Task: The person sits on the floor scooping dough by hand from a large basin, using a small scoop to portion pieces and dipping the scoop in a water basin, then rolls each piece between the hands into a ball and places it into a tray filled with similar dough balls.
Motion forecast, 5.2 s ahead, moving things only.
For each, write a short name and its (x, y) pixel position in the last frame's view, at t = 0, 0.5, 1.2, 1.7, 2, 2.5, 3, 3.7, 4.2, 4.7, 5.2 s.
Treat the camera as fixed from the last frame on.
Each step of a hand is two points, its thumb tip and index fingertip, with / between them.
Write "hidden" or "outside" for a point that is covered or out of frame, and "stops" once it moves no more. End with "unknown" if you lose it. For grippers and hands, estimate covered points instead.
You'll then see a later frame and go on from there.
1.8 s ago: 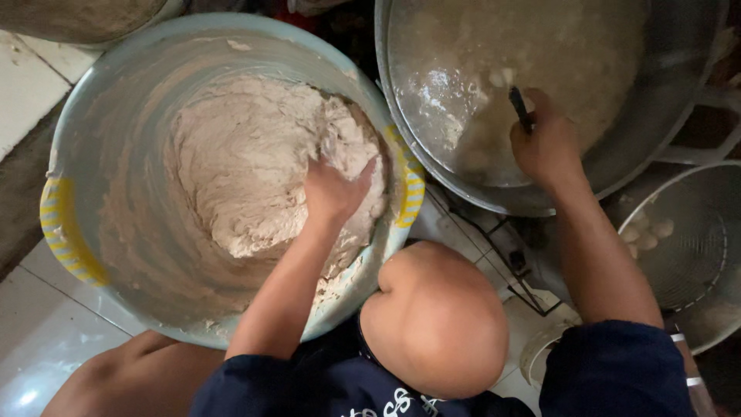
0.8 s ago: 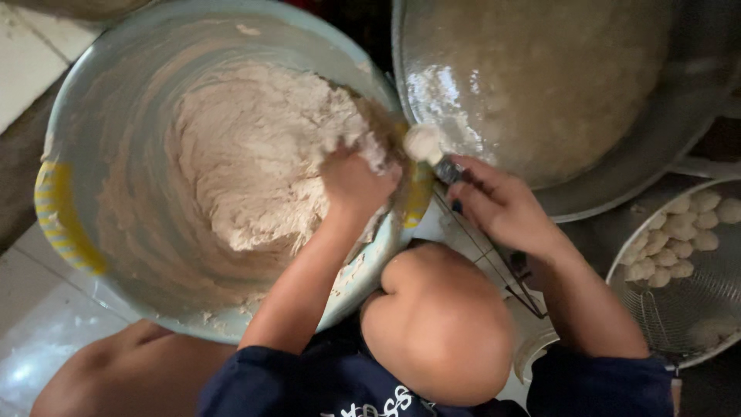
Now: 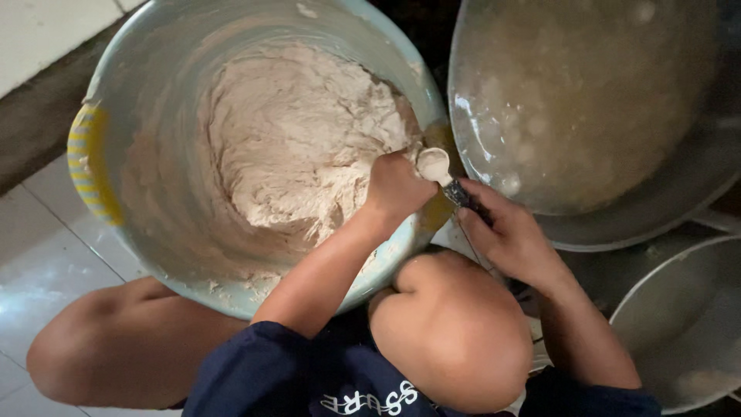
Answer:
small white scoop with black handle: (448, 183) (526, 104) (483, 142) (455, 149) (535, 93) (447, 170) (547, 114) (447, 174) (573, 96) (478, 153) (447, 159)
left hand: (433, 170)/(427, 164) (412, 170)/(366, 165) (432, 151)/(417, 143) (427, 154)/(402, 146) (423, 143)/(399, 134) (430, 158)/(424, 147) (429, 157)/(406, 141) (431, 164)/(422, 155) (386, 69)/(333, 57) (433, 147)/(418, 139) (427, 154)/(411, 123)
right hand: (465, 210)/(461, 177) (524, 139)/(525, 109) (506, 170)/(499, 157) (480, 177)/(470, 152) (541, 121)/(545, 92) (464, 198)/(463, 163) (551, 147)/(560, 113) (460, 203)/(458, 173) (575, 123)/(589, 93) (493, 182)/(492, 166) (468, 186)/(458, 164)

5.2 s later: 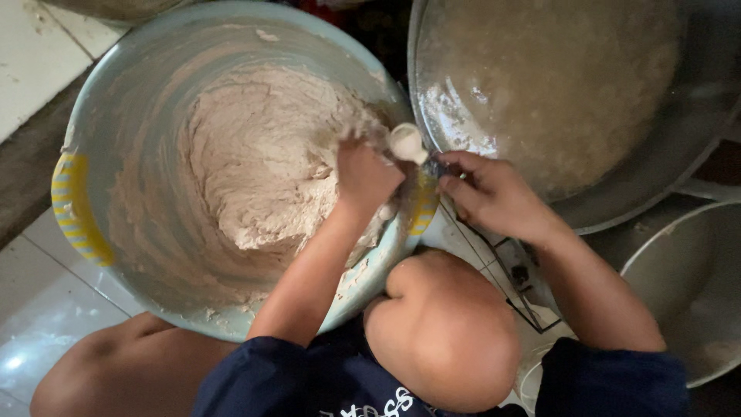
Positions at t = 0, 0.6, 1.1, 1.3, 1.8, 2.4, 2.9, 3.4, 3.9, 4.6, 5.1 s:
small white scoop with black handle: (423, 159) (450, 144) (437, 189) (504, 165) (475, 199) (466, 197) (581, 150) (455, 208) (515, 199) (443, 216) (544, 186)
mass of pale dough: (281, 158) (282, 157) (288, 163) (289, 167) (296, 178) (293, 175) (292, 176) (293, 175) (298, 177) (295, 170) (297, 176)
left hand: (404, 156)/(384, 128) (405, 145)/(388, 153) (399, 187)/(391, 163) (396, 190)/(359, 170) (426, 191)/(414, 189) (390, 181)/(352, 172) (403, 196)/(391, 193) (429, 202)/(411, 195) (412, 191)/(389, 173) (427, 205)/(415, 193) (293, 167)/(260, 170)
right hand: (446, 183)/(435, 163) (470, 176)/(463, 152) (461, 218)/(449, 191) (509, 201)/(512, 166) (492, 226)/(485, 202) (482, 224)/(474, 197) (586, 182)/(596, 160) (470, 238)/(469, 211) (524, 229)/(527, 199) (459, 243)/(455, 210) (544, 216)/(554, 180)

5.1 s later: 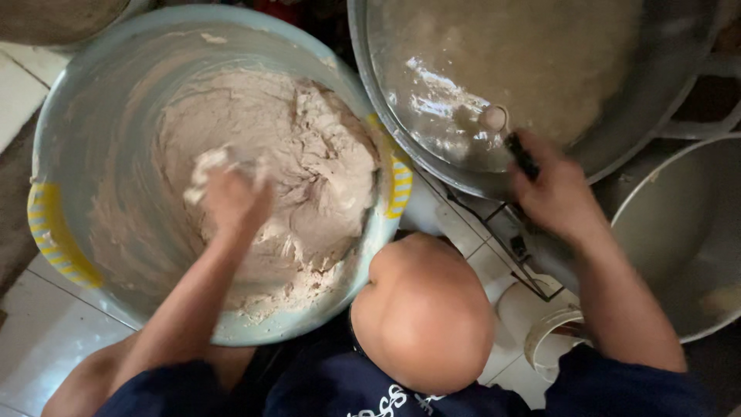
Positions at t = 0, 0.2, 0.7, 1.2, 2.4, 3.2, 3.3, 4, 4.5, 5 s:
small white scoop with black handle: (509, 138) (531, 125) (525, 106) (514, 70) (476, 157) (407, 182) (413, 175) (486, 133) (406, 186) (492, 137)
mass of pale dough: (269, 168) (266, 169) (270, 172) (265, 168) (260, 162) stops
left hand: (262, 159)/(231, 167) (224, 218)/(219, 231) (301, 256)/(295, 254) (343, 170)/(322, 157) (376, 165)/(360, 147) (390, 171)/(384, 168) (375, 154)/(366, 155) (375, 154)/(364, 152) (390, 173)/(383, 164) (378, 154)/(371, 146)
right hand: (514, 169)/(519, 130) (528, 169)/(532, 125) outside/(288, 341) (522, 157)/(525, 61) (485, 191)/(485, 155) (427, 208)/(418, 178) (437, 200)/(424, 173) (496, 168)/(495, 148) (431, 213)/(420, 190) (502, 163)/(505, 134)

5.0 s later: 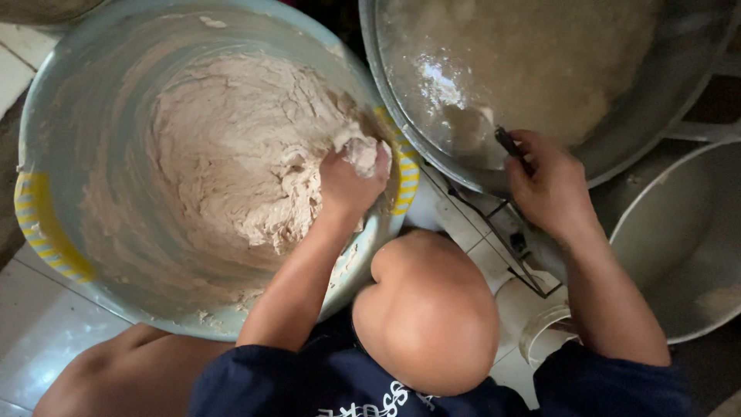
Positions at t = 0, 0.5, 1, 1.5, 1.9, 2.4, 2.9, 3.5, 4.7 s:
small white scoop with black handle: (499, 133) (410, 174) (481, 122) (408, 174) (467, 120) (532, 71) (409, 164) (496, 96) (533, 24)
left hand: (383, 148)/(376, 140) (394, 164)/(389, 153) (379, 149)/(372, 139) (396, 164)/(387, 155) (345, 136)/(302, 141) (382, 144)/(374, 141) (390, 151)/(386, 140) (390, 140)/(382, 146) (380, 133)/(356, 117)
right hand: (508, 160)/(512, 131) (431, 200)/(423, 173) (491, 148)/(492, 115) (428, 199)/(420, 169) (485, 148)/(473, 125) (529, 114)/(533, 94) (437, 189)/(425, 165) (506, 131)/(502, 107) (542, 61)/(553, 36)

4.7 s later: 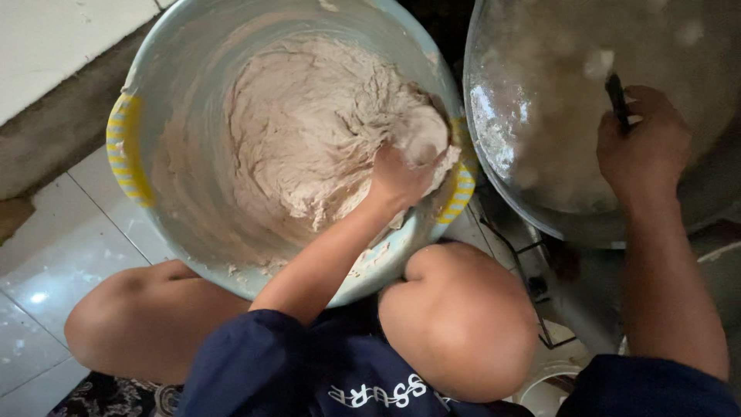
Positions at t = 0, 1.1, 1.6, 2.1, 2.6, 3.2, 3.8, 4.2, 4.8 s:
small white scoop with black handle: (611, 81) (571, 101) (476, 161) (558, 103) (477, 169) (575, 119) (619, 175) (592, 223) (592, 180)
mass of pale dough: (330, 130) (330, 127) (325, 123) (330, 129) (326, 127) (334, 149) (330, 155) (329, 162) (339, 161)
left hand: (438, 145)/(420, 125) (443, 141)/(428, 128) (454, 156)/(451, 153) (444, 153)/(427, 137) (450, 164)/(438, 149) (293, 86)/(271, 90) (420, 157)/(407, 147) (254, 106)/(248, 109) (357, 237)/(347, 219)
right hand: (611, 118)/(628, 97) (575, 130)/(585, 104) (498, 194)/(495, 161) (561, 139)/(566, 101) (498, 200)/(495, 170) (571, 153)/(576, 127) (607, 206)/(624, 180) (581, 251)/(600, 225) (605, 209)/(600, 182)

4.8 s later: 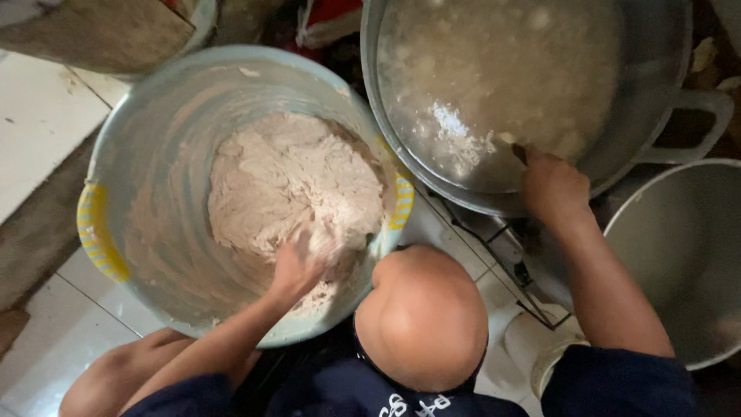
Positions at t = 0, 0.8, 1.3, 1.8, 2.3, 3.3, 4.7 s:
small white scoop with black handle: (515, 148) (417, 184) (479, 156) (418, 186) (448, 175) (418, 187) (414, 184)
mass of pale dough: (296, 190) (287, 176) (290, 182) (286, 175) (288, 181) (283, 178) (279, 177)
left hand: (328, 253)/(317, 241) (399, 186)/(386, 180) (381, 178)/(358, 177) (395, 183)/(378, 183) (370, 166)/(331, 146) (398, 185)/(383, 180) (382, 174)/(349, 162)
right hand: (534, 170)/(524, 148) (438, 212)/(431, 182) (489, 185)/(491, 154) (436, 213)/(432, 184) (465, 200)/(461, 175) (435, 210)/(427, 188) (434, 205)/(422, 186)

